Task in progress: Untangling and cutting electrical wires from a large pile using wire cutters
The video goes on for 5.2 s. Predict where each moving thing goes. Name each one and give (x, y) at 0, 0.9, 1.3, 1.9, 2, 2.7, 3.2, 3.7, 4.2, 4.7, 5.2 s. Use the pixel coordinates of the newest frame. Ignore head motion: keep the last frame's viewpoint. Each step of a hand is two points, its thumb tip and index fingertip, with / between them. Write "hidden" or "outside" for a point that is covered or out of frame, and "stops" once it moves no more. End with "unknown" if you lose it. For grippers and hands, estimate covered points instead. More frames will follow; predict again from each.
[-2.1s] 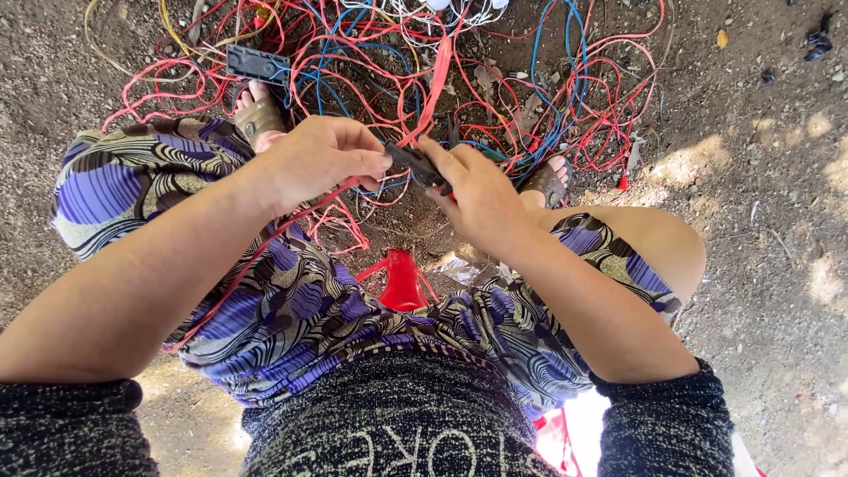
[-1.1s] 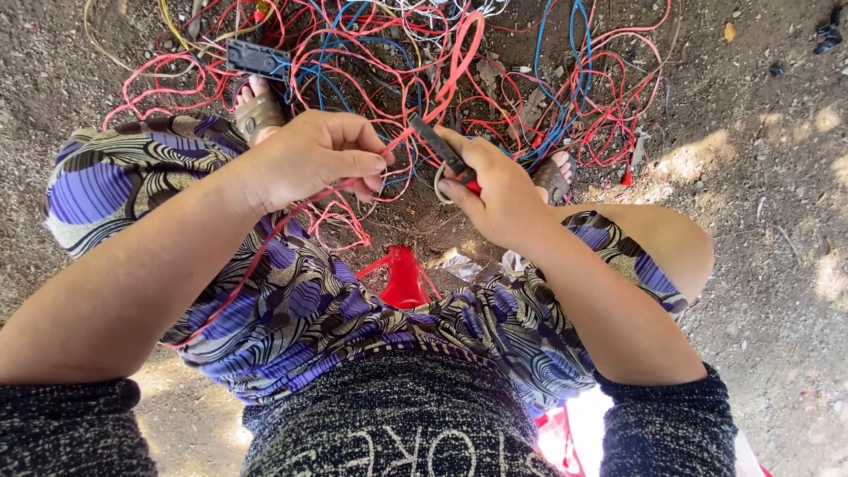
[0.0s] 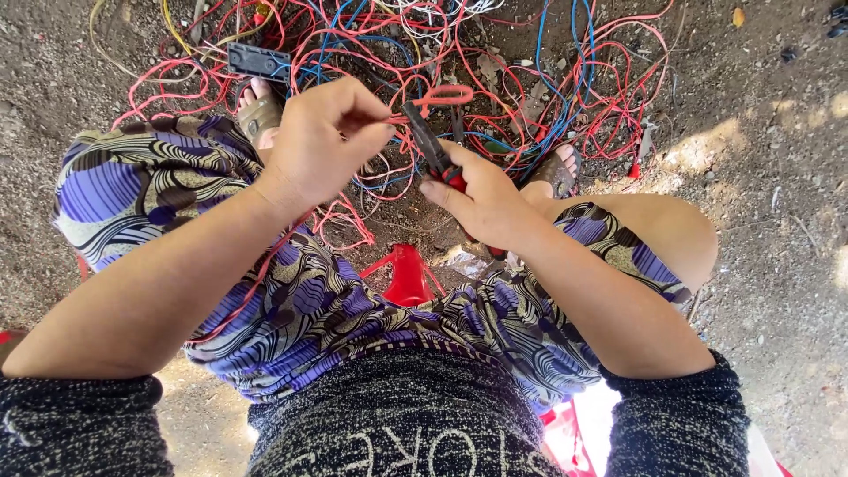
red and black wire cutters: (441, 162) (435, 162) (445, 153) (440, 192) (440, 189) (446, 156) (443, 184) (440, 152) (445, 152) (446, 175) (438, 155)
long red wire: (394, 121) (391, 135) (390, 143) (392, 143) (393, 141) (392, 146) (393, 142) (391, 146) (393, 154) (395, 142) (392, 151)
left hand: (382, 131)/(383, 120) (389, 142)/(391, 147) (382, 132)/(402, 150) (381, 149)/(374, 146) (379, 147)/(370, 145) (380, 153)/(395, 167) (373, 147)/(371, 147) (384, 143)/(398, 157) (380, 148)/(398, 165) (384, 151)/(379, 144) (386, 144)/(401, 162)
right hand: (428, 191)/(425, 146) (425, 193)/(421, 144) (439, 177)/(436, 131) (432, 204)/(415, 180) (432, 201)/(416, 184) (442, 177)/(437, 120) (434, 198)/(422, 185) (440, 170)/(437, 113) (442, 165)/(440, 107) (437, 192)/(430, 163) (442, 176)/(433, 119)

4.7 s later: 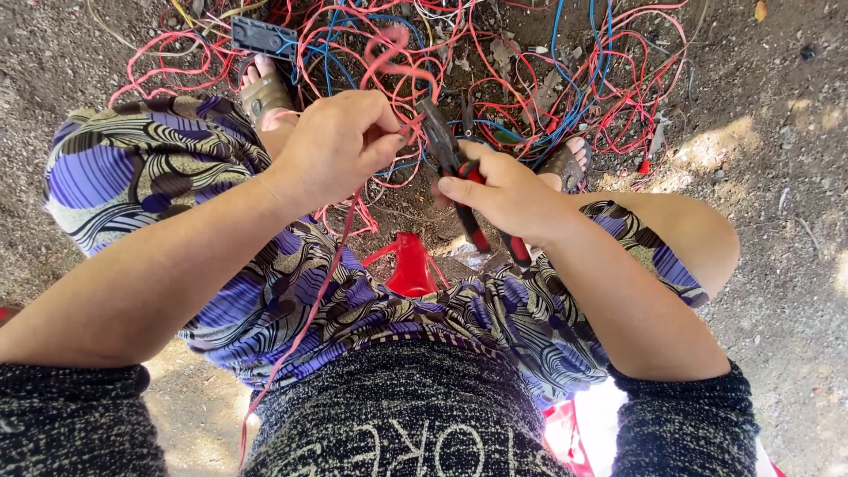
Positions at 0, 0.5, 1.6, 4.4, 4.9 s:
red and black wire cutters: (456, 167) (448, 146) (443, 144) (470, 148) (477, 137)
long red wire: (404, 131) (402, 140) (395, 132) (419, 116) (422, 107)
left hand: (393, 141)/(388, 133) (396, 133)/(411, 152) (389, 137)/(400, 147) unknown
right hand: (447, 185)/(439, 154) (451, 168)/(445, 108) (450, 169)/(448, 116) (457, 169)/(454, 128) (463, 158)/(461, 117)

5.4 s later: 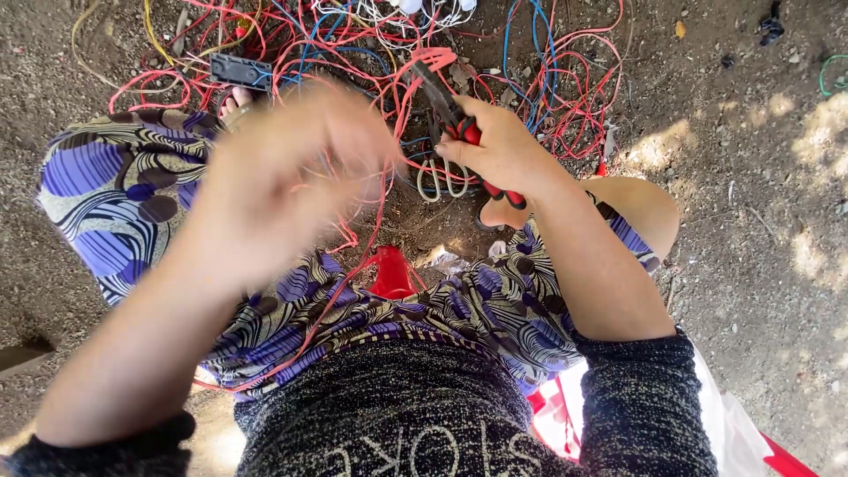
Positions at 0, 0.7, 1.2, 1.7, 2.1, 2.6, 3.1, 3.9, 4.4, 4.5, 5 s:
red and black wire cutters: (460, 126) (451, 126) (452, 157) (439, 136) (450, 143) (446, 134) (437, 146) (443, 160) (441, 132) (445, 140) (427, 152)
long red wire: (404, 106) (403, 124) (398, 117) (400, 115) (397, 111) (405, 125) (401, 116) (399, 115) (398, 124) stops
left hand: (378, 204)/(381, 200) (402, 116)/(413, 122) (391, 129)/(386, 124) (393, 124)/(391, 124) (389, 110)/(402, 121) (398, 124)/(406, 139) (392, 116)/(399, 123) (393, 116)/(386, 122) (386, 127)/(398, 143) (386, 132)/(395, 139) (387, 144)/(386, 145)
right hand: (448, 152)/(444, 113) (455, 140)/(452, 85) (434, 175)/(423, 147) (444, 163)/(443, 105) (439, 172)/(426, 127) (442, 154)/(441, 100) (431, 170)/(431, 125) (426, 178)/(424, 154) (447, 155)/(444, 101) (441, 164)/(438, 125) (425, 177)/(425, 127)

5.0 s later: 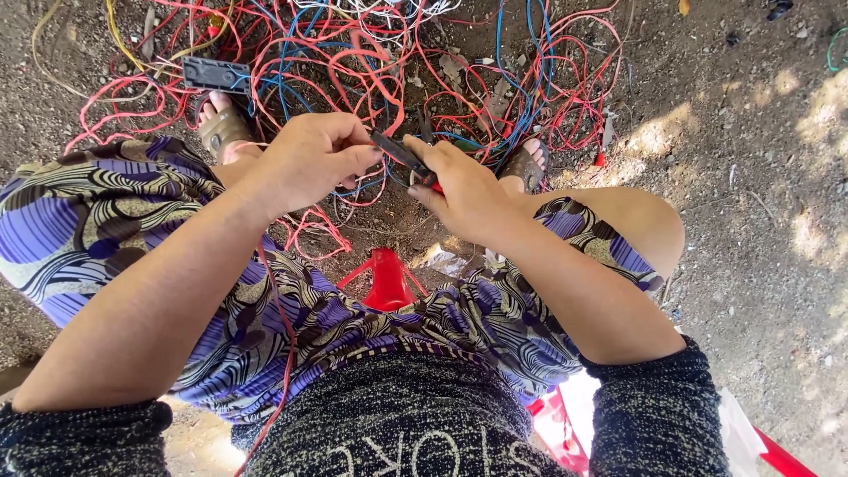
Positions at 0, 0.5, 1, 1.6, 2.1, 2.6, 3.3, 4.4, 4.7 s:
red and black wire cutters: (412, 164) (427, 182) (416, 147) (426, 180) (416, 149) (417, 188) (424, 167) (427, 151) (430, 145)
left hand: (370, 159)/(369, 160) (372, 144)/(373, 148) (364, 132)/(377, 147) (373, 124)/(354, 131) (368, 131)/(385, 148) (369, 143)/(357, 149) (366, 142)/(374, 154) (364, 132)/(381, 156) (370, 142)/(374, 154)
right hand: (411, 191)/(409, 138) (413, 191)/(405, 163) (420, 169)/(418, 121) (414, 183)/(407, 182) (427, 172)/(422, 121) (403, 194)/(399, 189) (416, 195)/(414, 163) (415, 181)/(415, 136) (424, 167)/(424, 114)

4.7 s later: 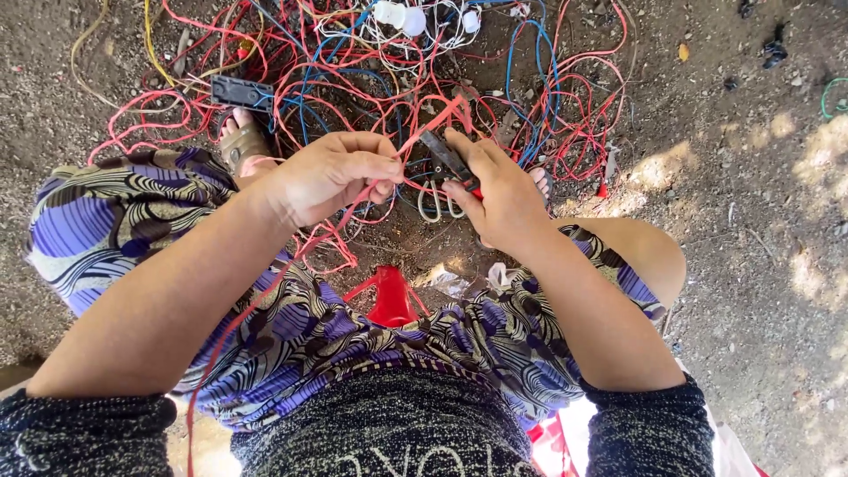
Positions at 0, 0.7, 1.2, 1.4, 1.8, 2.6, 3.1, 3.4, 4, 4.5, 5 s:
red and black wire cutters: (453, 164) (445, 199) (429, 174) (434, 167) (432, 197) (441, 171) (436, 191) (428, 182) (442, 170) (433, 180) (431, 197)
long red wire: (399, 155) (392, 153) (392, 159) (394, 164) (395, 159) (393, 168) (394, 163) (393, 170) (396, 170) (393, 180) (392, 175)
left hand: (398, 158)/(400, 169) (387, 149)/(383, 155) (390, 158)/(396, 171) (393, 162)/(405, 177) (385, 157)/(383, 163) (392, 167)/(399, 178) (391, 170)/(384, 167) (394, 177)/(399, 179) (396, 173)/(402, 179) (395, 194)/(388, 189) (392, 185)/(380, 186)
right hand: (446, 184)/(450, 135) (439, 208)/(421, 195) (427, 200)/(427, 149) (442, 178)/(441, 126) (422, 207)/(418, 205) (433, 190)/(434, 139) (422, 209)/(420, 188) (426, 206)/(425, 163) (430, 194)/(429, 146) (422, 206)/(418, 166) (419, 216)/(420, 187)

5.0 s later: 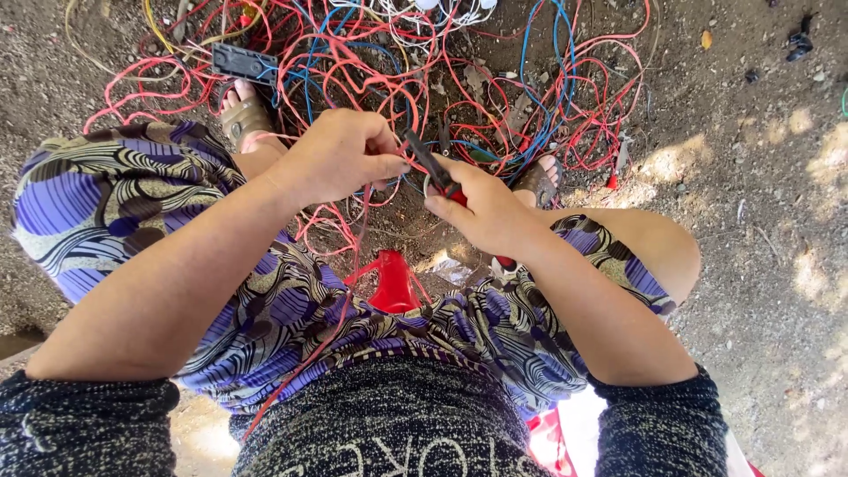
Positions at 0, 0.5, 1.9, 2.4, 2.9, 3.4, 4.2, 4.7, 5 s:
red and black wire cutters: (441, 179) (446, 153) (452, 153) (444, 164) (448, 148) (447, 174) (440, 175) (451, 154) (445, 164)
long red wire: (400, 154) (398, 145) (400, 147) (397, 139) (398, 140) (399, 135) (398, 150) (405, 144) (404, 145)
left hand: (400, 165)/(388, 165) (395, 138)/(410, 163) (400, 161)/(406, 160) (389, 156)/(379, 155) (394, 136)/(409, 155) (391, 144)/(389, 147) (405, 161)/(394, 166) (400, 146)/(411, 163) (403, 154)/(404, 161)
right hand: (428, 198)/(429, 168) (444, 179)/(441, 123) (435, 183)/(440, 154) (437, 194)/(425, 153) (447, 174)/(444, 115) (441, 192)/(426, 172) (430, 199)/(430, 183) (439, 181)/(439, 144) (431, 187)/(431, 151)

